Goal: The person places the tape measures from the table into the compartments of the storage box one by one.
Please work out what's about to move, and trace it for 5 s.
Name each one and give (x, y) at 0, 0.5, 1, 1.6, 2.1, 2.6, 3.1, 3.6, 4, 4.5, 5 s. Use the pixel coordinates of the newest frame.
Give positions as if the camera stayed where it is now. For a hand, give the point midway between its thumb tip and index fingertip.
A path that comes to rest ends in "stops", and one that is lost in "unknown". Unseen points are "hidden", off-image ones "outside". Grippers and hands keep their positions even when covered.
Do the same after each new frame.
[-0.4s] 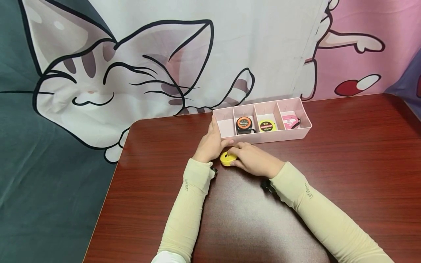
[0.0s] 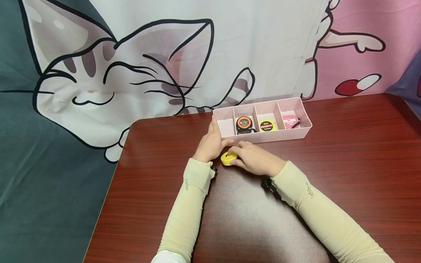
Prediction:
yellow tape measure with black mark: (229, 159) (230, 158) (231, 159) (231, 159) (231, 159) (231, 158) (231, 158) (231, 154) (231, 150) (232, 145) (231, 138)
right hand: (230, 160) (230, 160) (231, 160) (231, 160) (231, 159) (231, 159) (231, 159) (232, 154) (232, 150) (234, 146) (234, 140)

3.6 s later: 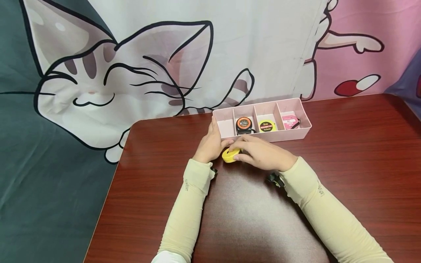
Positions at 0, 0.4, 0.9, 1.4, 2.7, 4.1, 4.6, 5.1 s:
yellow tape measure with black mark: (231, 155) (230, 150) (231, 146) (231, 138) (228, 130) (227, 129) stops
right hand: (232, 155) (232, 150) (233, 147) (234, 140) (231, 132) (229, 129) (228, 129) (226, 124)

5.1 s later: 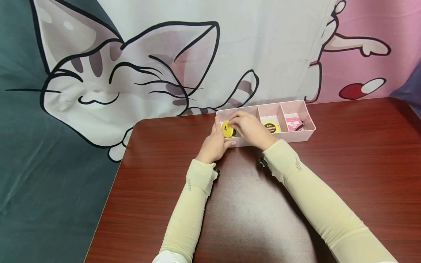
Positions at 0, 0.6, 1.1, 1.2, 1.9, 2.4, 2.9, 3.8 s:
right hand: (230, 125) (227, 126) (225, 132) (225, 132) (230, 130) (231, 136) (232, 130) (231, 123)

